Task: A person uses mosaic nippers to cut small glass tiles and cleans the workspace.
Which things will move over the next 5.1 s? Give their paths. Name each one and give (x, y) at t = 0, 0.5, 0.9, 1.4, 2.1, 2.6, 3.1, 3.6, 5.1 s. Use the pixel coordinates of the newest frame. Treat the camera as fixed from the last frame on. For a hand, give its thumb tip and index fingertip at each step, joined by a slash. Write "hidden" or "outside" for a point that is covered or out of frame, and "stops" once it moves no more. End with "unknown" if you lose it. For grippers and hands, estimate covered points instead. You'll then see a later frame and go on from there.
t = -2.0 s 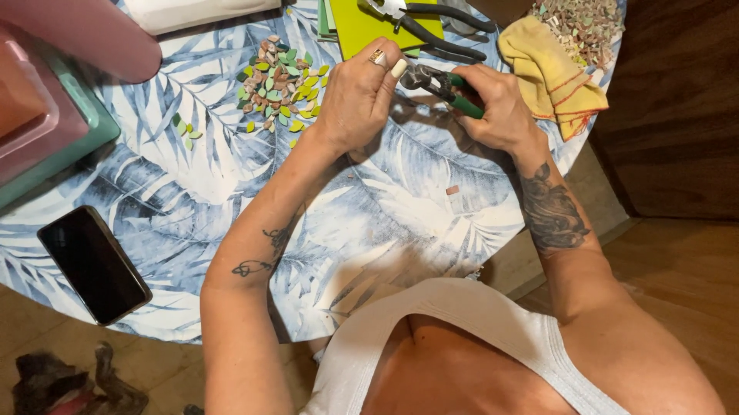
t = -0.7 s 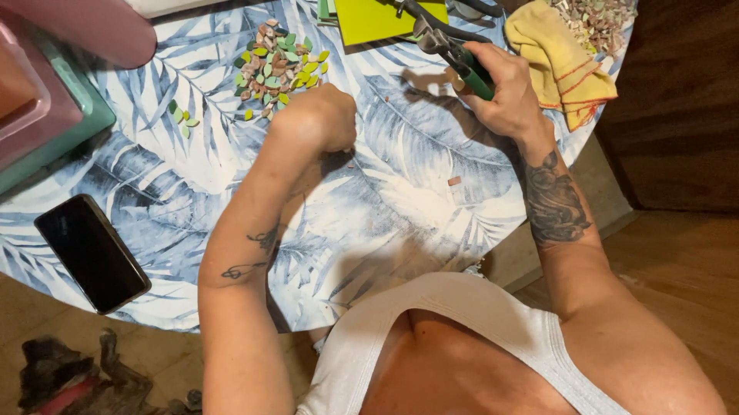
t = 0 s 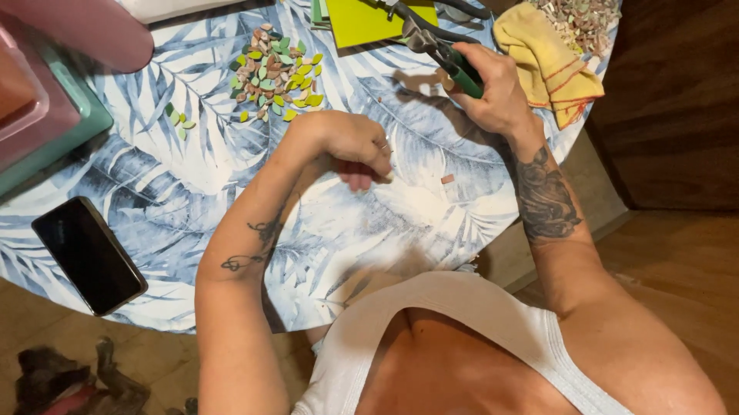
green-handled mosaic nippers: (442, 54) (442, 57) (442, 58) (440, 60) (452, 53) (448, 62) (448, 63) (446, 68) (444, 70)
small pinkish-brown glass tile: (447, 179) (447, 179) hidden hidden hidden (403, 31) (402, 30) hidden (402, 39)
left hand: (391, 175)/(379, 184) (458, 187)/(434, 158) (461, 189)/(451, 153) (462, 164)/(447, 147) (398, 28)/(396, 57) (395, 42)/(399, 49) (394, 42)/(394, 52) (397, 49)/(393, 49) (396, 38)/(390, 52)
right hand: (447, 83)/(450, 47) (449, 86)/(450, 48) (446, 86)/(448, 51) (449, 91)/(448, 51) (457, 89)/(457, 48) (452, 91)/(451, 53) (456, 94)/(450, 54) (459, 90)/(451, 63) (460, 92)/(451, 66)

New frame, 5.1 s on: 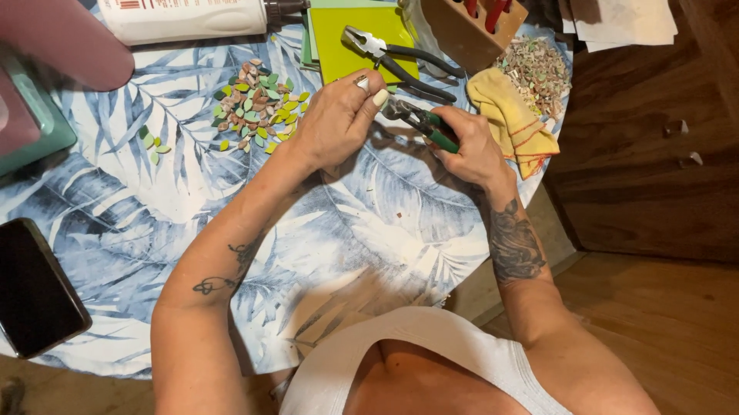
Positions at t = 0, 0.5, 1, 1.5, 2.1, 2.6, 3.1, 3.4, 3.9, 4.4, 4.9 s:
left hand: (383, 93)/(375, 103) (381, 95)/(376, 101) (370, 104)/(368, 113) (366, 109)/(367, 107) (377, 101)/(374, 112) (375, 107)/(374, 106) (375, 106)/(374, 110) (382, 101)/(373, 109) (371, 106)/(374, 106) (374, 107)/(371, 112) (365, 108)/(370, 114)

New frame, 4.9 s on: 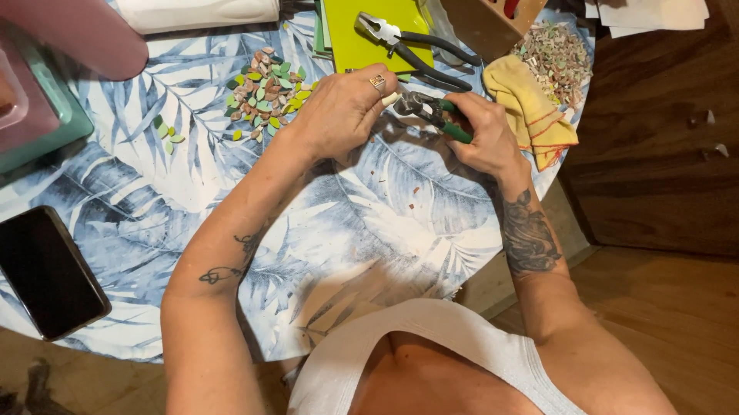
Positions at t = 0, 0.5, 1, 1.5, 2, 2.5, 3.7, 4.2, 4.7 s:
green-handled mosaic nippers: (434, 112) (434, 113) (433, 113) (435, 112) (434, 114) (449, 94) (433, 107) stops
small pinkish-brown glass tile: (401, 95) (400, 95) (398, 98) (397, 97) (393, 97) hidden (400, 75) (404, 79) (402, 80)
left hand: (378, 96)/(383, 103) (377, 101)/(379, 101) (379, 102)/(379, 105) (380, 102)/(374, 105) (381, 100)/(372, 103) (376, 105)/(376, 106) (395, 74)/(394, 72) (399, 80)/(395, 79) (397, 80)/(397, 78)
right hand: (453, 129)/(443, 102) (456, 134)/(443, 104) (452, 134)/(443, 107) (449, 126)/(447, 114) (449, 129)/(442, 108) (460, 119)/(456, 96) (452, 127)/(444, 99) stops

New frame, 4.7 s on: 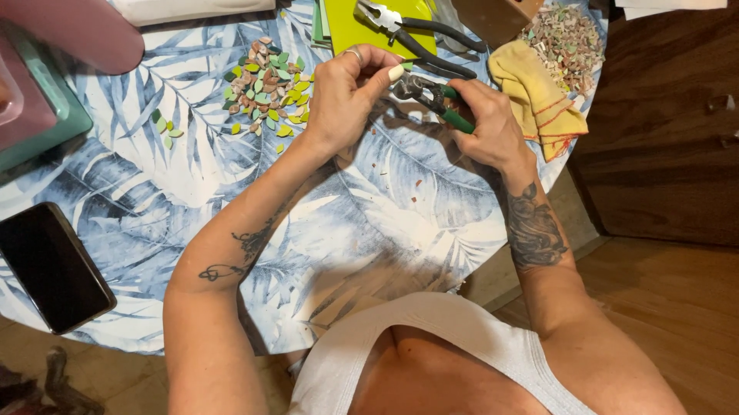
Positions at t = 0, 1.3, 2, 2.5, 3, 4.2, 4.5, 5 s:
small pinkish-brown glass tile: (403, 69) (399, 79) (400, 77) (400, 78) (395, 74) (396, 80) (402, 86) (400, 77)
left hand: (397, 69)/(397, 67) (393, 74)/(386, 87) (392, 75)/(383, 85) (394, 74)/(384, 92) (388, 71)/(376, 92) (388, 80)/(379, 87) (394, 84)/(381, 88) (392, 74)/(380, 91)
right hand: (455, 122)/(448, 86) (457, 115)/(454, 114) (455, 122)/(443, 94) (449, 117)/(451, 118) (453, 127)/(441, 98) stops

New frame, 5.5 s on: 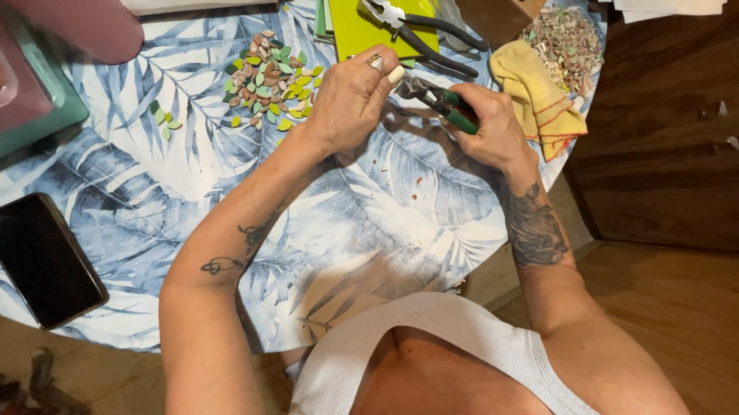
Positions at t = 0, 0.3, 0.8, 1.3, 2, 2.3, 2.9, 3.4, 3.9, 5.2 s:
right hand: (446, 119)/(446, 97) (449, 121)/(446, 101) (448, 118)/(446, 103) (455, 125)/(441, 97) (450, 122)/(445, 107) (453, 123)/(445, 102) (456, 118)/(454, 113) (449, 129)/(441, 97) (449, 121)/(447, 98) (454, 121)/(448, 110)

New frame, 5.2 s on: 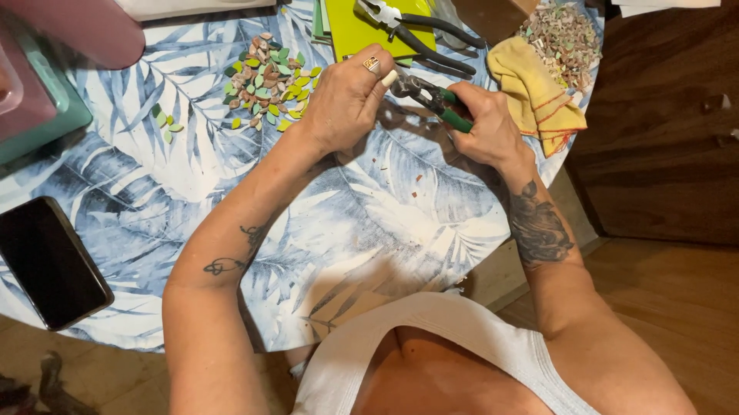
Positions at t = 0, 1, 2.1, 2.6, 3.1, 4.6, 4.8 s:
green-handled mosaic nippers: (434, 99) (432, 95) (456, 116) (452, 85) (431, 111) (436, 99) (436, 98)
left hand: (389, 76)/(379, 85) (378, 79)/(379, 80) (395, 74)/(384, 90) (379, 79)/(373, 86) (388, 92)/(370, 96) (394, 75)/(385, 83) (389, 75)/(386, 84)
right hand: (452, 117)/(446, 107) (450, 118)/(442, 86) (437, 144)/(425, 118) (452, 110)/(449, 87) (446, 130)/(437, 99) (455, 117)/(444, 98) (454, 115)/(447, 98)

